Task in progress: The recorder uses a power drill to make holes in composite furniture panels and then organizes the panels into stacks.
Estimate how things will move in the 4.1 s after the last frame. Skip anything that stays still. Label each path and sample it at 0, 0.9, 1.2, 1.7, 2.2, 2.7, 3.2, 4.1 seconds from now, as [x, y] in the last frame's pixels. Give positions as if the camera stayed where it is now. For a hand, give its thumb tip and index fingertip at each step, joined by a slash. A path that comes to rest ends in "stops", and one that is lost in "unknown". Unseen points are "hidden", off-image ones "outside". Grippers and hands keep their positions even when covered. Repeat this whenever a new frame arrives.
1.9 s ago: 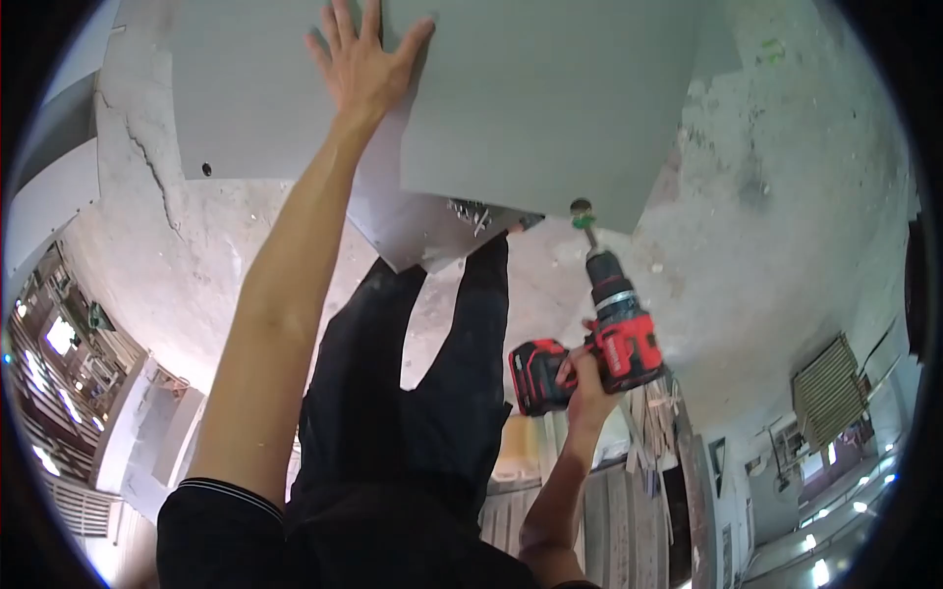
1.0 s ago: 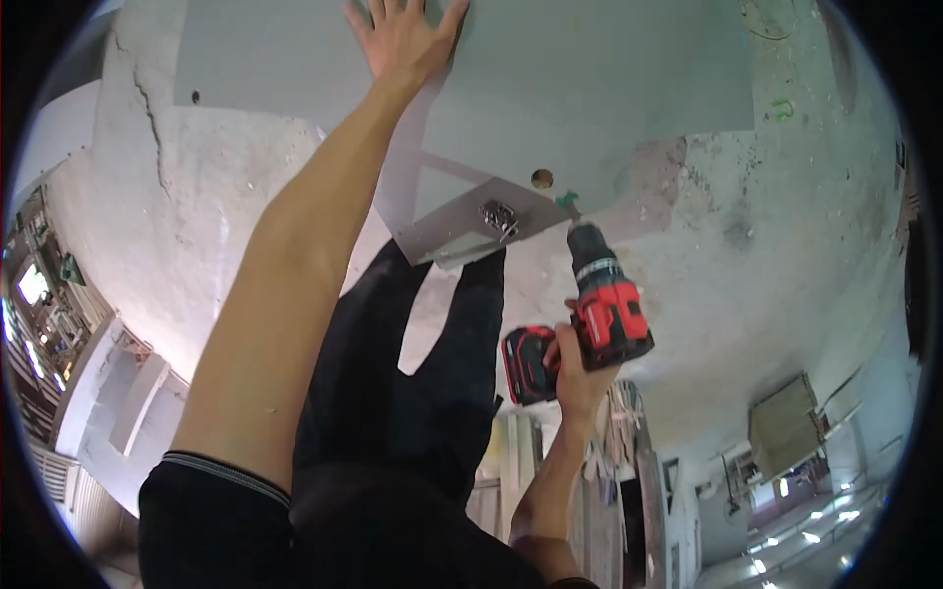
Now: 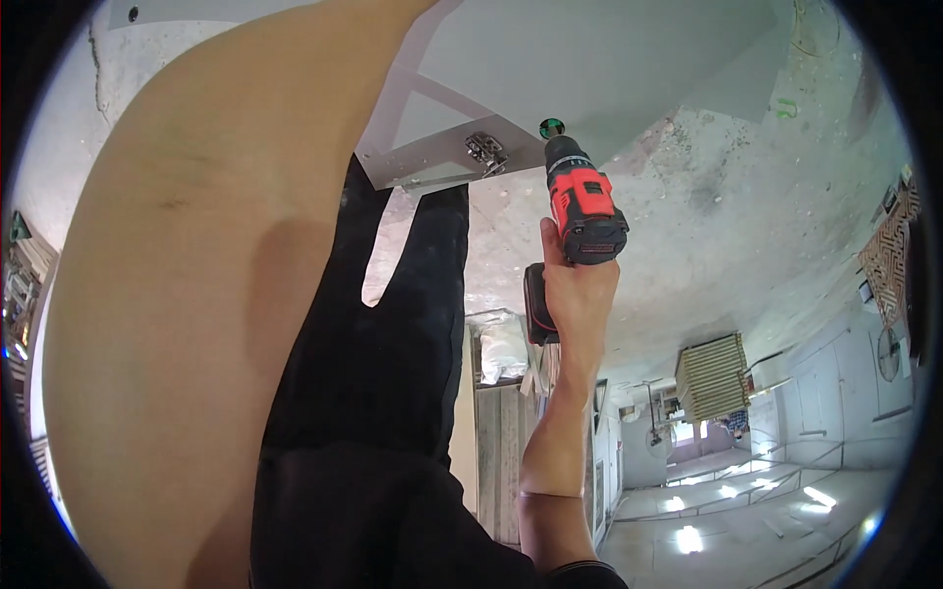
red and black cordless drill: [582, 203] [584, 212] [584, 212] [591, 214] [591, 208] [588, 212] [603, 234] [601, 351]
right hand: [549, 230]/[564, 216] [573, 241]/[585, 218] [574, 239]/[589, 215] [562, 232]/[587, 217] [561, 229]/[585, 216] [560, 231]/[585, 218] [569, 242]/[590, 237] [569, 343]/[574, 335]

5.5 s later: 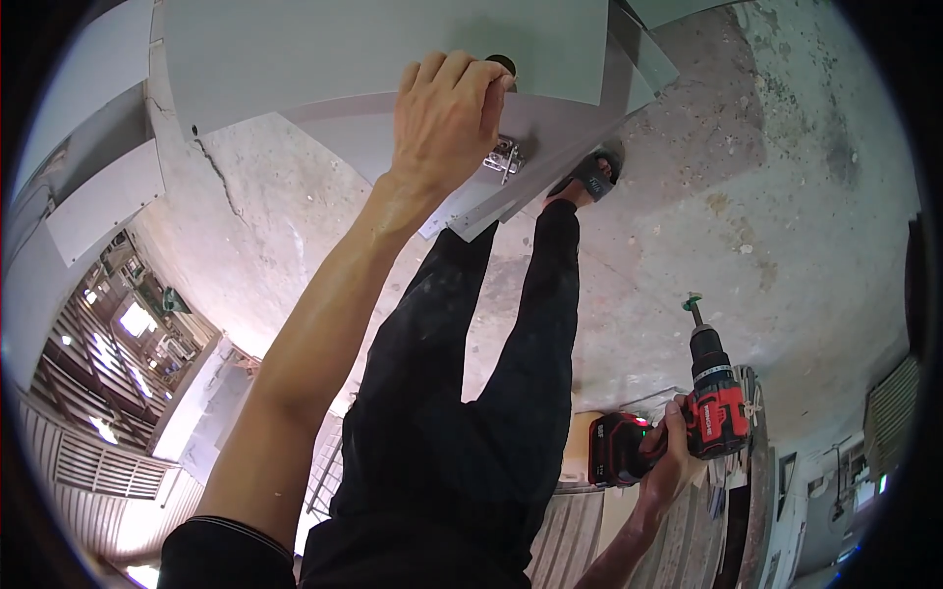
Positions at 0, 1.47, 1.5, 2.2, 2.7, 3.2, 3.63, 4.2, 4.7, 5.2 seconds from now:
left hand: [501, 81]/[500, 77] [411, 167]/[419, 187] [413, 171]/[422, 192] [500, 107]/[510, 84] [512, 117]/[528, 88] [477, 100]/[496, 80] [507, 88]/[516, 77] [513, 55]/[511, 61] [455, 203]/[465, 222] [492, 259]/[502, 278]

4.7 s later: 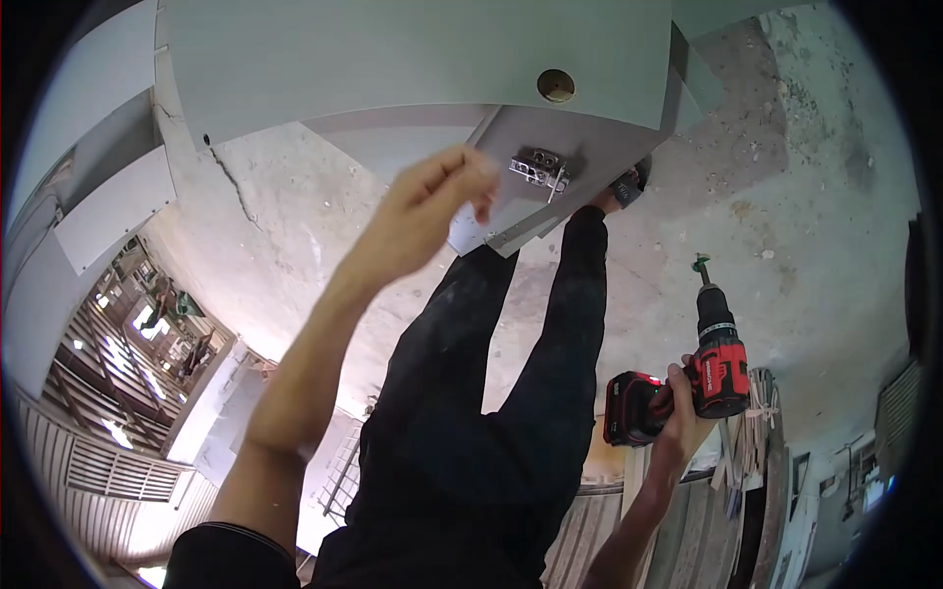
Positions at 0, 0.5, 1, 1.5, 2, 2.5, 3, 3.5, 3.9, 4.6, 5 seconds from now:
red and black cordless drill: [719, 367] [715, 370] [742, 363] [605, 443] [472, 460] [470, 407] [444, 389] [393, 510] [406, 558] [429, 581] [397, 575]
left hand: [490, 169]/[498, 187] [519, 225]/[527, 243] [403, 299]/[417, 321] [400, 368]/[412, 374] [445, 380]/[426, 370] [411, 372]/[414, 373] [361, 364]/[383, 365] [279, 426]/[287, 409] [262, 476]/[293, 480] [301, 519]/[299, 505] [303, 504]/[304, 494]
right hand: [679, 368]/[689, 359] [672, 373]/[680, 358] [711, 388]/[722, 378] [587, 466]/[599, 445] [480, 481]/[488, 459] [437, 402]/[440, 374] [395, 374]/[389, 340] [411, 509]/[409, 506] [413, 545]/[402, 543] [431, 570]/[420, 568] [403, 573]/[388, 573]

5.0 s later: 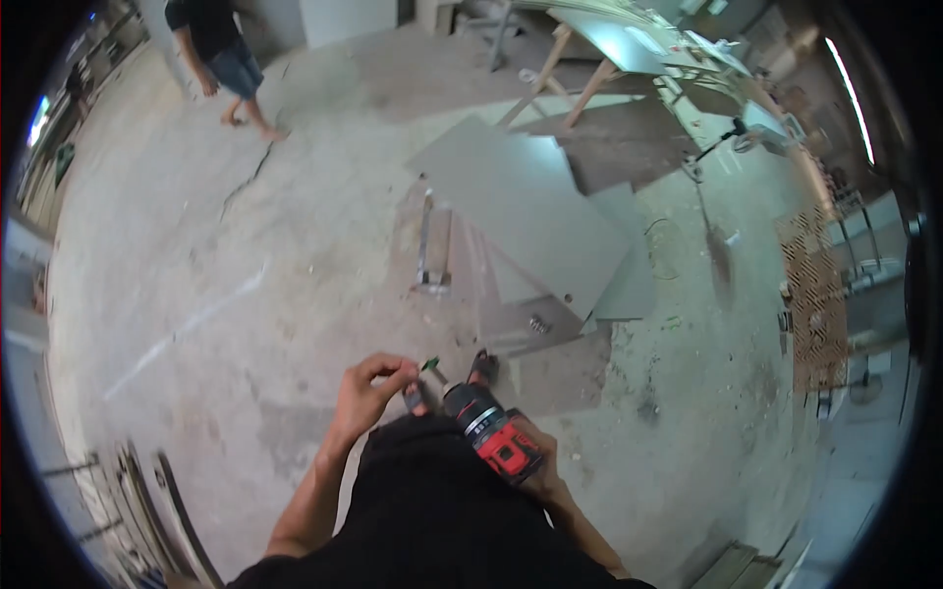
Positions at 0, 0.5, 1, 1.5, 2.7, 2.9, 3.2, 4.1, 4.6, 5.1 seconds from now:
red and black cordless drill: [501, 443] [526, 417] [552, 427] [552, 438] [419, 270] [406, 198] [402, 130] [452, 84] [474, 67] [462, 39]
left hand: [411, 373]/[410, 369] [335, 334]/[342, 339] [330, 439]/[326, 445] [312, 411]/[311, 420] [245, 197]/[242, 210] [243, 181]/[240, 191] [258, 155]/[255, 159] [416, 18]/[416, 22] [509, 5]/[508, 9] [555, 4]/[553, 7]
right hand: [493, 453]/[502, 433] [508, 431]/[515, 420] [539, 440]/[542, 445] [534, 442]/[538, 447] [399, 285]/[404, 295] [398, 207]/[397, 214] [389, 140]/[390, 141] [408, 95]/[404, 98] [459, 61]/[457, 64] [466, 39]/[464, 41]

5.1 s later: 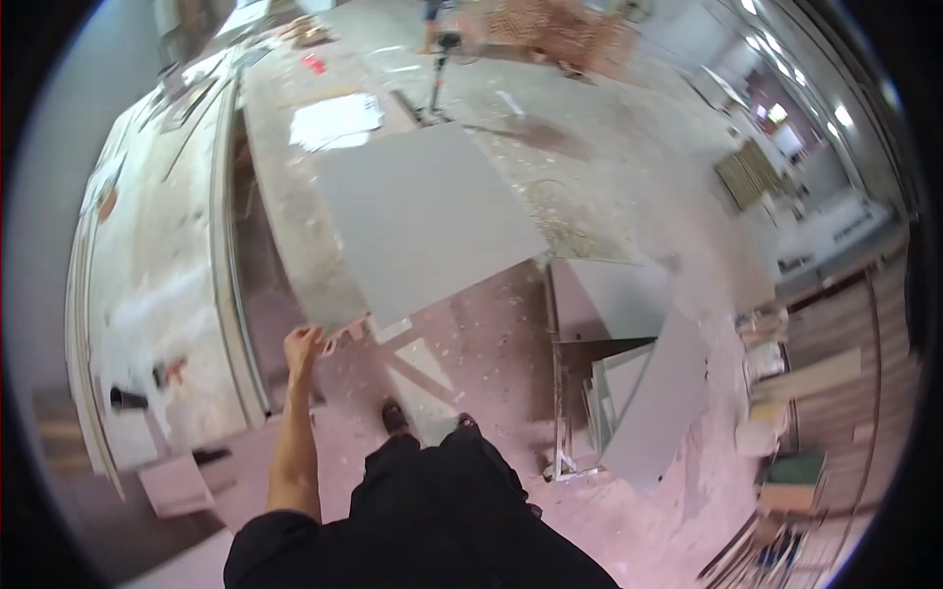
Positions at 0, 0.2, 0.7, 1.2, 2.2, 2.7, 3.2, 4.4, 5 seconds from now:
red and black cordless drill: [533, 511] [520, 512] [529, 495] [531, 495] [547, 503] [553, 540] outside hidden hidden
left hand: [317, 327]/[318, 331] [317, 328]/[318, 334] [315, 330]/[314, 341] [310, 324]/[307, 328] [299, 320]/[297, 323] [356, 340]/[354, 340] [453, 478]/[452, 484] [607, 504]/[602, 506] [690, 464]/[685, 464]
right hand: [521, 506]/[524, 507] [504, 513]/[507, 516] [510, 504]/[509, 506] [512, 504]/[516, 510] [534, 508]/[531, 514] [542, 546]/[535, 549] outside outside [698, 548]/[695, 550]

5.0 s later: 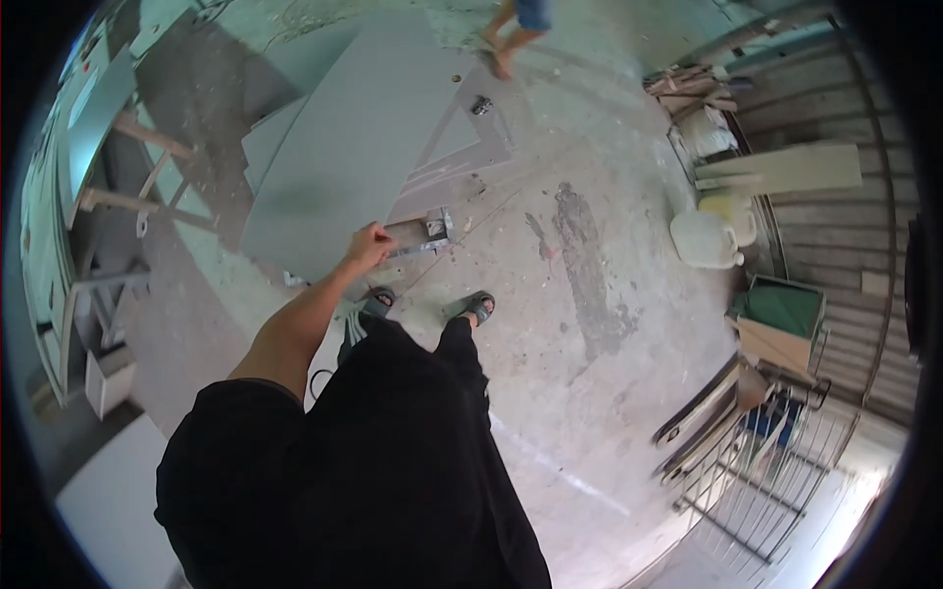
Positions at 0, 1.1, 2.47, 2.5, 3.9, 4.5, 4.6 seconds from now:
red and black cordless drill: hidden [547, 236] [599, 141] [600, 138] [607, 40] [618, 57] [618, 58]
left hand: [395, 243]/[388, 244] [369, 304]/[373, 305] [477, 164]/[485, 166] [478, 161]/[486, 163] [527, 65]/[510, 61] [533, 67]/[524, 68] [534, 69]/[525, 71]
right hand: [508, 420]/[505, 422] [541, 263]/[542, 255] [583, 148]/[568, 141] [585, 147]/[570, 141] [603, 83]/[588, 74] [608, 99]/[598, 93] [610, 98]/[599, 93]

